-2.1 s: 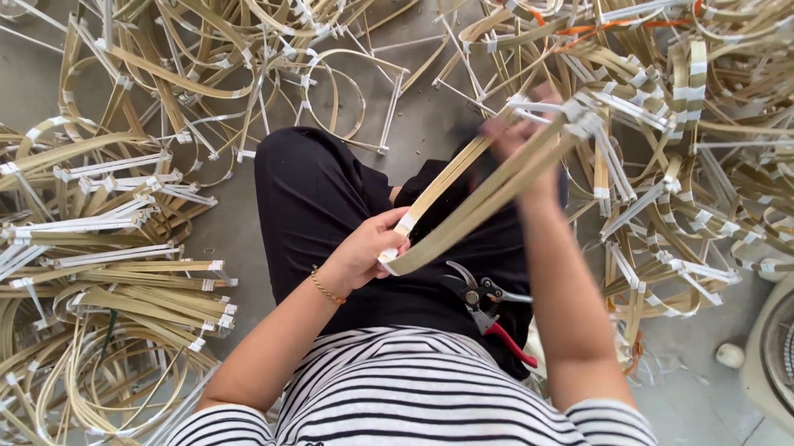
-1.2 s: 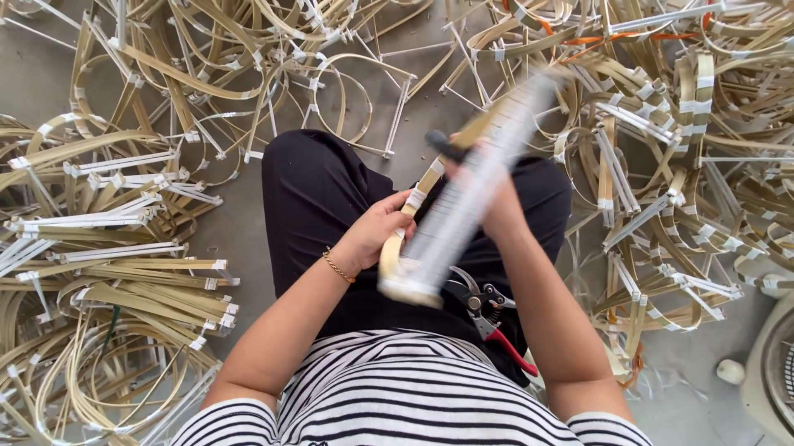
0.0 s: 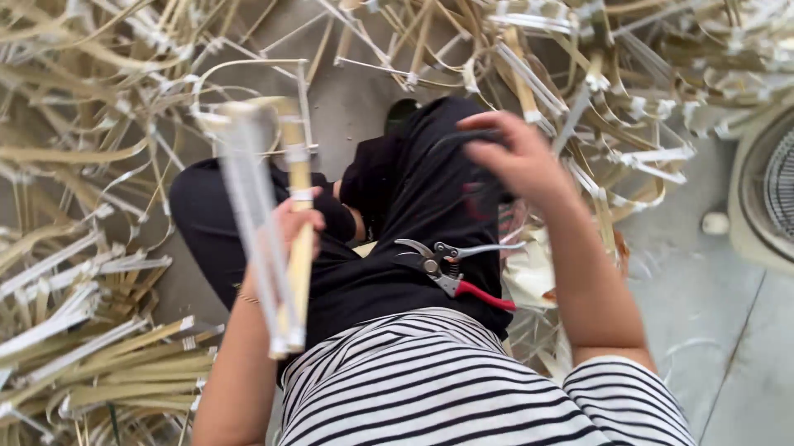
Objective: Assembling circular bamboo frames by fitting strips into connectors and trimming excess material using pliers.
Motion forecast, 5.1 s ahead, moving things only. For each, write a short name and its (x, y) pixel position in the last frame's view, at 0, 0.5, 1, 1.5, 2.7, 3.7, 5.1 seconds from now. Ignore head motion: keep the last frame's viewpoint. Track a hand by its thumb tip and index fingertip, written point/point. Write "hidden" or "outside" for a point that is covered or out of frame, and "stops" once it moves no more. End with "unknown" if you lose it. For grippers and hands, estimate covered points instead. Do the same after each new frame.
U-shaped bamboo frame with white crossbar: (270, 223) (248, 145) (380, 174) (360, 215) (322, 214) (184, 109) hidden
U-shaped bamboo frame with white crossbar: (527, 81) (527, 81) (527, 81) (527, 81) (527, 81) (527, 81) (533, 101)
dark grey wiping cloth: (484, 186) hidden hidden hidden hidden hidden (522, 218)
left hand: (308, 212)/(316, 191) (284, 192)/(283, 178) (302, 210)/(296, 189) (266, 176)/(254, 146) (201, 152)/(233, 145) outside/(36, 90) (377, 240)/(371, 240)
right hand: (471, 148)/(465, 124) (513, 162)/(525, 136) (433, 148)/(424, 167) (426, 186)/(428, 188) (400, 272)/(372, 219) (436, 204)/(416, 192) (523, 106)/(534, 109)

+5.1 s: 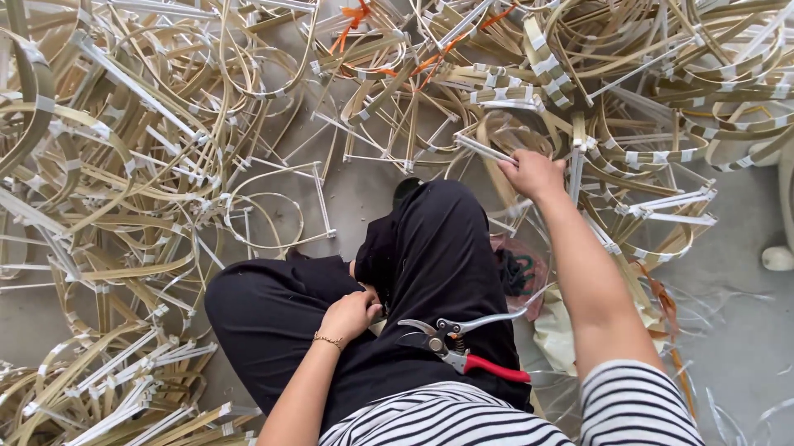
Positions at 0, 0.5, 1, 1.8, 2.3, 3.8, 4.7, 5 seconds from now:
U-shaped bamboo frame with white crossbar: (515, 155) (464, 122) (340, 235) (268, 221) (289, 229) (322, 271) (369, 295) (372, 280)
left hand: (378, 306)/(373, 306) (370, 274)/(366, 260) (238, 238)/(235, 215) (281, 253)/(302, 246) (319, 263)/(335, 257) (300, 272)/(306, 256) (330, 365)/(306, 335) (326, 348)/(299, 310)
right hand: (504, 162)/(518, 162) (544, 145)/(535, 151) (489, 246)/(422, 184) (344, 326)/(344, 313) (341, 339)/(338, 327) (380, 311)/(368, 268) (423, 238)/(410, 216) (433, 241)/(422, 218)

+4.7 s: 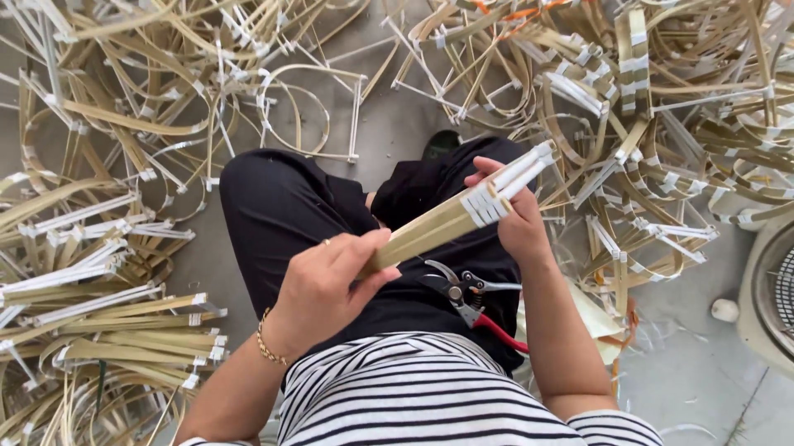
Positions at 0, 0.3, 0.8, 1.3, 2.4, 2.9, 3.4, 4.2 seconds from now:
U-shaped bamboo frame with white crossbar: (457, 213) (463, 200) outside hidden hidden hidden hidden hidden
U-shaped bamboo frame with white crossbar: (573, 105) (573, 105) (573, 105) (573, 105) (554, 82) (643, 44) (543, 74) (209, 174)
left hand: (395, 270)/(385, 231) (395, 251)/(387, 203) (235, 45)/(192, 8) (321, 172)/(303, 151) (320, 182)/(299, 160) (322, 178)/(303, 159) (376, 159)/(348, 119) (155, 272)/(172, 256)
right hand: (488, 186)/(480, 161) (496, 192)/(491, 167) (526, 189)/(528, 162) (546, 158)/(561, 127) (574, 83)/(576, 73) outside (701, 79)/(659, 83) (492, 105)/(471, 98)

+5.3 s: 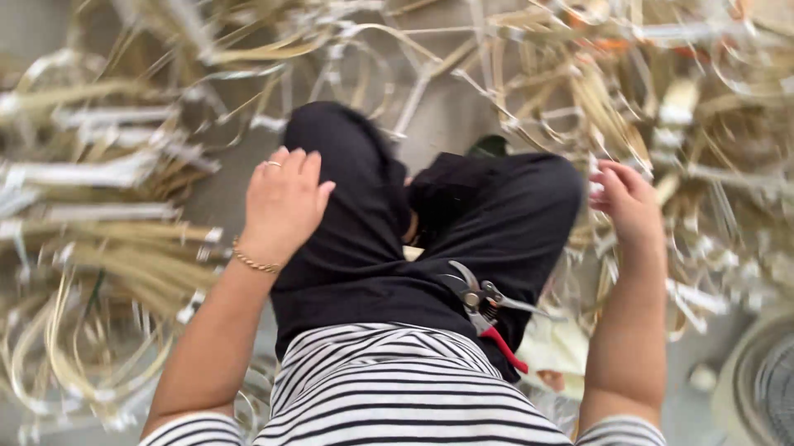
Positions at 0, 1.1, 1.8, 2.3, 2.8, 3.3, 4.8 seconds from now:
U-shaped bamboo frame with white crossbar: hidden (674, 143) (486, 126) (591, 228) (583, 233) (540, 209) (408, 129)
dark grey wiping cloth: (575, 301) (575, 301) (575, 301) (575, 301) (575, 301) (575, 301) (497, 263)
left hand: (327, 192)/(312, 175) (429, 207)/(426, 171) (427, 166)/(437, 160) (442, 239)/(452, 204) (455, 254)/(468, 220) (420, 211)/(434, 181) (397, 212)/(408, 200)
right hand: (606, 173)/(598, 165) (749, 256)/(682, 252) (538, 252)/(514, 239) (558, 197)/(545, 183) (538, 197)/(523, 182) (541, 205)/(525, 195) (512, 272)/(524, 271)

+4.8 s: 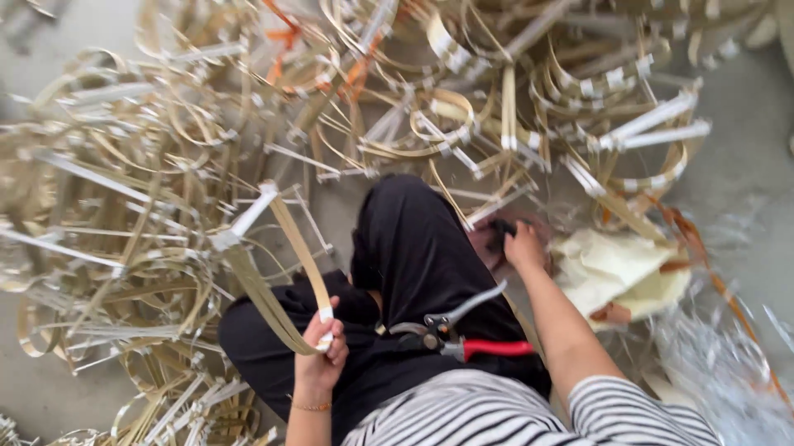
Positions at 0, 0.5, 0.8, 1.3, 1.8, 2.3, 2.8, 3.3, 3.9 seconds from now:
U-shaped bamboo frame with white crossbar: (279, 266) (317, 260) (322, 262) (294, 256) (309, 246) (344, 250) (343, 250) (311, 258) (335, 249)
dark grey wiping cloth: (499, 235) (525, 228) (556, 165) (344, 274) (342, 309) (319, 254) (302, 198) (329, 298) (313, 258)
left hand: (328, 320)/(335, 299) (340, 314)/(348, 293) (338, 317)/(345, 292) (320, 307)/(329, 282) (338, 298)/(340, 298) (337, 318)/(337, 289) (329, 322)/(331, 291) (327, 321)/(328, 292) (339, 321)/(340, 293)
right hand: (507, 235)/(518, 223) (514, 235)/(530, 230) (565, 158)/(557, 154) (351, 262)/(340, 246) (339, 294)/(328, 280) (323, 243)/(337, 212) (303, 203)/(316, 158) (303, 263)/(298, 215) (307, 236)/(308, 185)

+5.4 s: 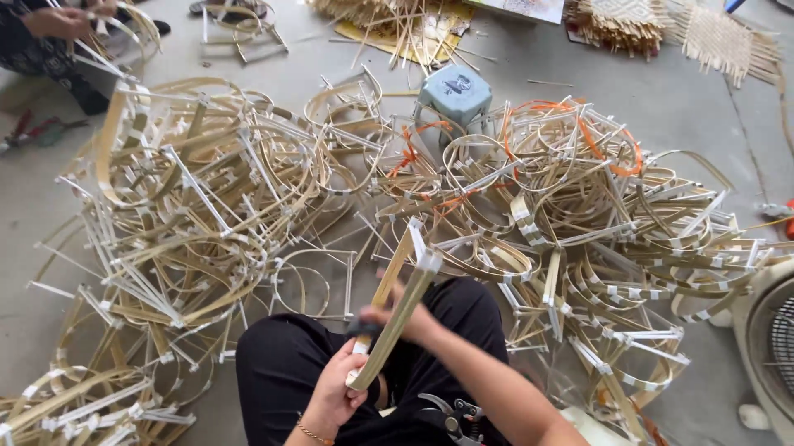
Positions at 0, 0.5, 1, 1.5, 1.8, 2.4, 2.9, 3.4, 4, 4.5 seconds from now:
U-shaped bamboo frame with white crossbar: (395, 304) (349, 254) (415, 303) (408, 288) (383, 291) (375, 282) (414, 276) (374, 341) (382, 328) hidden
dark grey wiping cloth: (366, 327) (402, 327) (383, 318) (367, 336) (378, 248) (412, 313) hidden hidden hidden hidden
left hand: (364, 358)/(371, 341) (300, 308)/(292, 289) (369, 354)/(381, 338) (359, 352)/(366, 325) (362, 364)/(372, 333) (355, 346)/(360, 328) (365, 329)/(361, 306) (321, 325)/(299, 303) (309, 292)/(316, 291) (297, 308)/(288, 299)
right hand: (369, 303)/(385, 264) (421, 288)/(392, 304) (391, 304)/(388, 305) (363, 336)/(378, 313) (374, 270)/(393, 241) (426, 299)/(425, 293) (515, 315)/(507, 298) (426, 336)/(414, 311) (453, 360)/(446, 320) (469, 259)/(474, 248)

